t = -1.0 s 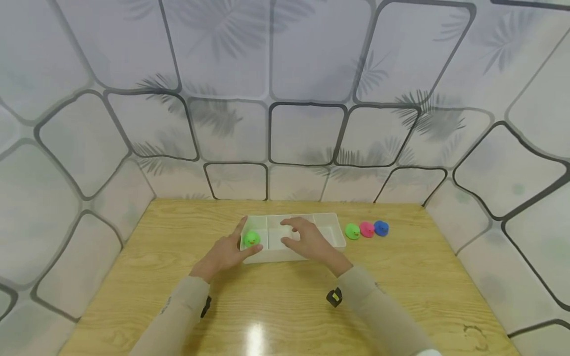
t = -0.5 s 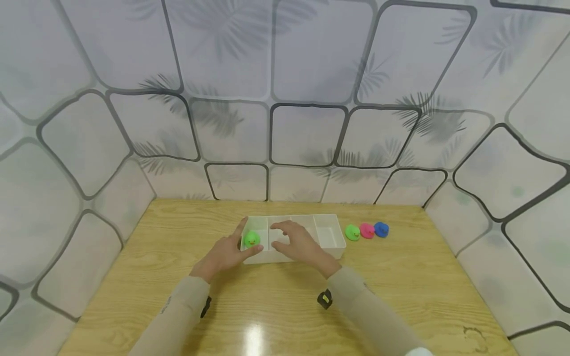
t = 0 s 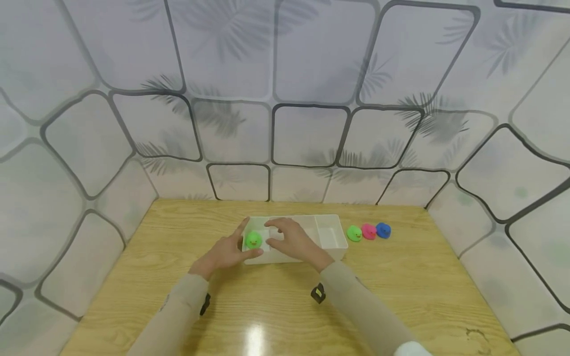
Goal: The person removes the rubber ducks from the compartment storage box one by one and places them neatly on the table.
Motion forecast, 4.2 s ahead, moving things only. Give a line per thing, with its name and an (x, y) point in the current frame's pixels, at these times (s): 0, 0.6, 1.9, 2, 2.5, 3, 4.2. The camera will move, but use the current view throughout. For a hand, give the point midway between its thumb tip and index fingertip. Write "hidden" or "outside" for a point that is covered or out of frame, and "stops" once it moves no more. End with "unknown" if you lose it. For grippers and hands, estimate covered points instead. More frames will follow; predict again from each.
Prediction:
green rubber duck: (254, 239) (254, 239) (254, 240) (255, 239) (257, 234) (262, 228) (312, 215)
right hand: (266, 232) (257, 235) (252, 239) (252, 238) (254, 232) (260, 227) (310, 214)

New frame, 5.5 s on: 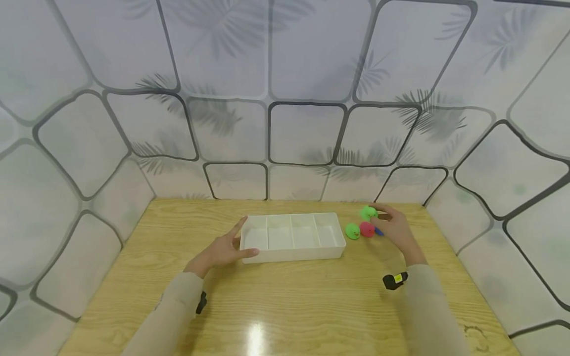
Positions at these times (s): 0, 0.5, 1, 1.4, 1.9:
green rubber duck: (369, 213) (388, 218) (398, 224) (399, 227) (397, 228)
right hand: (369, 211) (390, 216) (401, 221) stops

